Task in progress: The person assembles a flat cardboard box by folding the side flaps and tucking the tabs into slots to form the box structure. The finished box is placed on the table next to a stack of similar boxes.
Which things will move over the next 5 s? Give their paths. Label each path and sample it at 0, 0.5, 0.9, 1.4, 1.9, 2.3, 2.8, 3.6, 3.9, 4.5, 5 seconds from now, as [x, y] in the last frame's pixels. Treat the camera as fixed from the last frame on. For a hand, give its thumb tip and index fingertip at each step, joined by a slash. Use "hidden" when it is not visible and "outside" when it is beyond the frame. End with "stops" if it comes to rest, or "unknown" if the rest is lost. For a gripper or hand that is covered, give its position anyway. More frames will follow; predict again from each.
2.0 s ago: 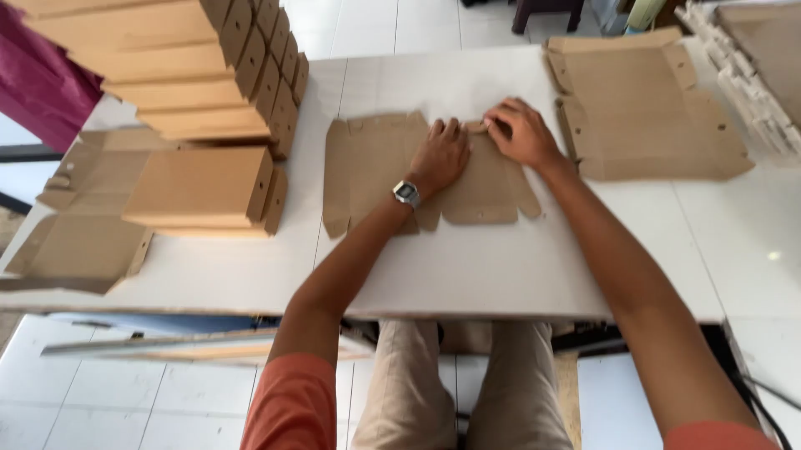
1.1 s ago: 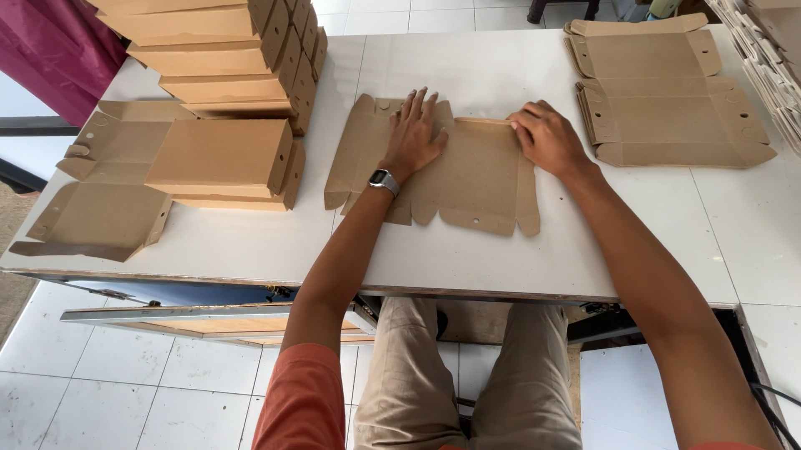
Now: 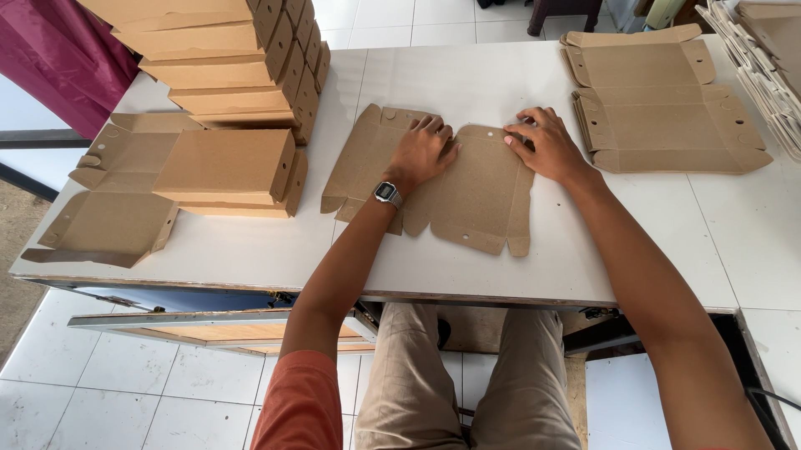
flat brown die-cut cardboard box blank: [429, 179] [430, 180] [430, 179] [429, 177] [439, 185] [443, 184] [451, 177] [460, 173] stops
left hand: [459, 146]/[450, 137] [458, 146]/[451, 144] [454, 143]/[447, 148] [419, 133]/[421, 115] [424, 145]/[416, 120] [423, 148]/[408, 117] [416, 136]/[416, 139] [458, 160]/[447, 134] [392, 105]/[390, 109] [391, 133]/[383, 127] [390, 134]/[388, 134]
right hand: [508, 140]/[506, 132] [508, 140]/[506, 132] [507, 141]/[504, 131] [506, 140]/[503, 131] [511, 142]/[509, 133] [512, 142]/[511, 132] [525, 134]/[530, 121] [539, 130]/[541, 122] stops

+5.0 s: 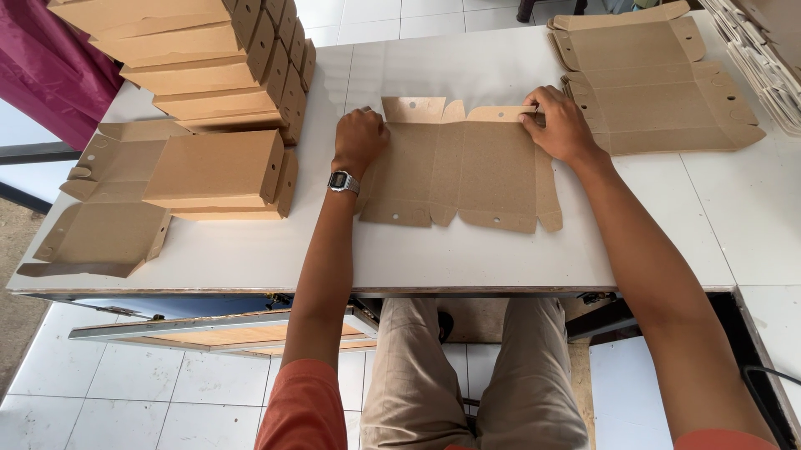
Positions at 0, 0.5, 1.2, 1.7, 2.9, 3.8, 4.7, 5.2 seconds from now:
flat brown die-cut cardboard box blank: [451, 164] [451, 162] [424, 180] [428, 186] [419, 187] [444, 179] stops
left hand: [379, 131]/[377, 130] [448, 142]/[425, 131] [472, 157]/[457, 142] [472, 167]/[470, 139] [458, 167]/[457, 142] [482, 156]/[478, 134] stops
right hand: [524, 117]/[528, 108] [540, 107]/[538, 106] [557, 72]/[538, 96] [552, 82]/[516, 108] [535, 94]/[502, 123] [568, 80]/[526, 121] stops

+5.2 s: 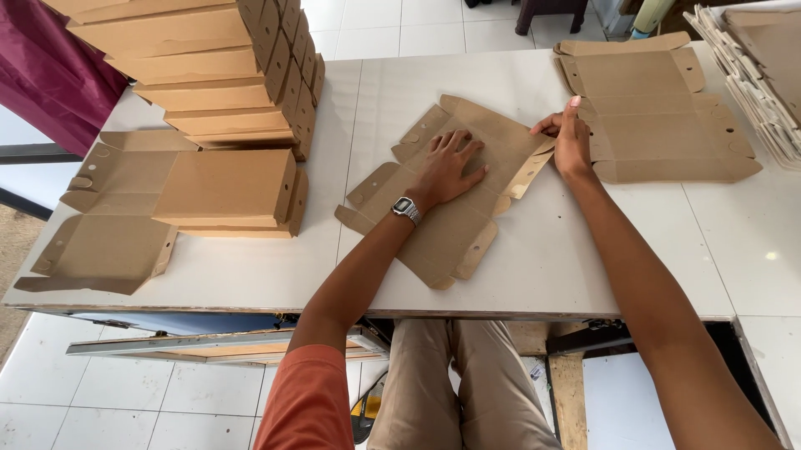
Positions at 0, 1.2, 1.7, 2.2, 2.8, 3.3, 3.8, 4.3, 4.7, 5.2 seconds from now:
right hand: [577, 100]/[527, 135] [572, 99]/[525, 134] [570, 100]/[524, 131] [544, 123]/[542, 118] [548, 134]/[540, 125] [544, 134]/[537, 127] stops

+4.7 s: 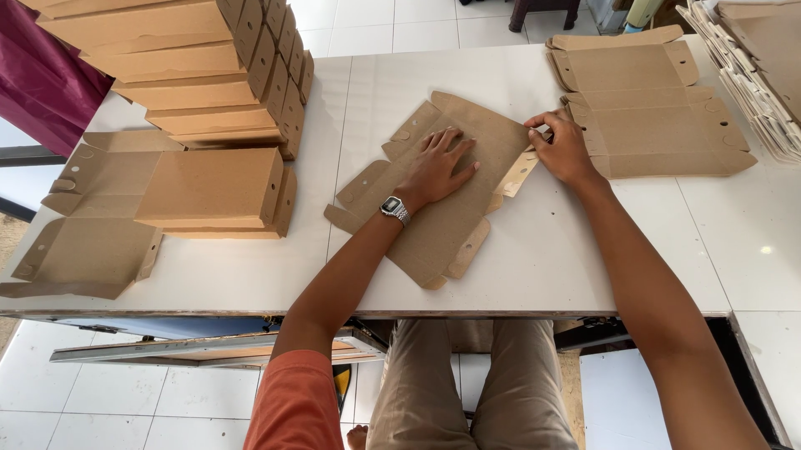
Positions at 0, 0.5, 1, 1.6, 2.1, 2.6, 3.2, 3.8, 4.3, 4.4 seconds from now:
right hand: [532, 133]/[525, 126] [531, 134]/[526, 127] [532, 133]/[526, 127] [535, 134]/[529, 126] [542, 137]/[532, 123] [538, 121]/[532, 113] [529, 126]/[531, 119] [523, 124]/[536, 125] [524, 124]/[541, 122] [524, 124]/[541, 122]

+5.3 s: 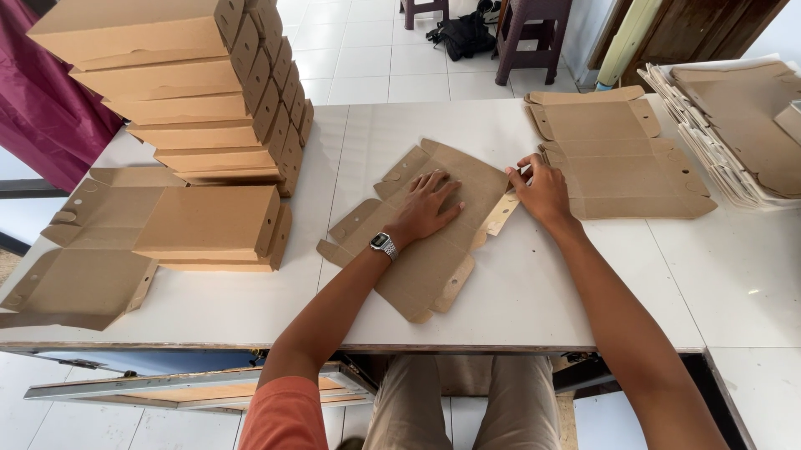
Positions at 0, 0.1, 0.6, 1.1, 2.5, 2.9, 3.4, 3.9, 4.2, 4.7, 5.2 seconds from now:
right hand: [510, 170]/[520, 169] [510, 171]/[520, 169] [510, 170]/[520, 170] [509, 170]/[518, 171] [506, 168]/[514, 167] [510, 163]/[516, 165] [525, 146]/[514, 165] stops

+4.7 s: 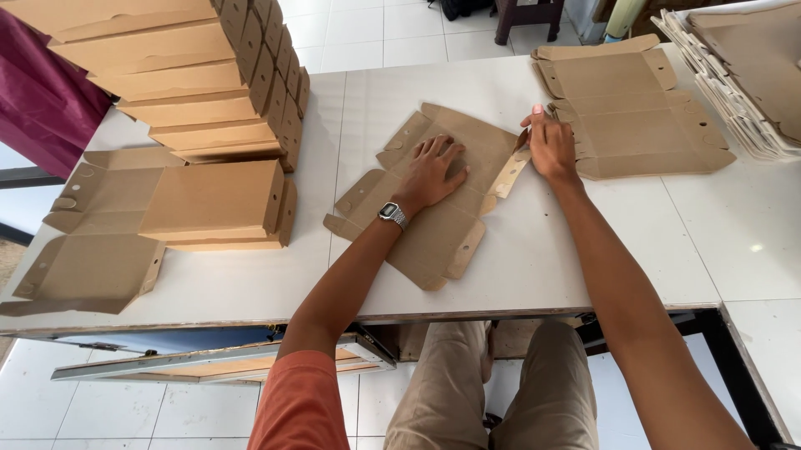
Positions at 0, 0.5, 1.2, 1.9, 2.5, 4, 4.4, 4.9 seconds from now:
flat brown die-cut cardboard box blank: [429, 195] [427, 196] [429, 193] [431, 187] [436, 189] [474, 209] stops
right hand: [539, 107]/[519, 129] [539, 106]/[518, 129] [538, 108]/[515, 129] [541, 102]/[519, 124] [530, 138]/[532, 131] [509, 123]/[495, 133] stops

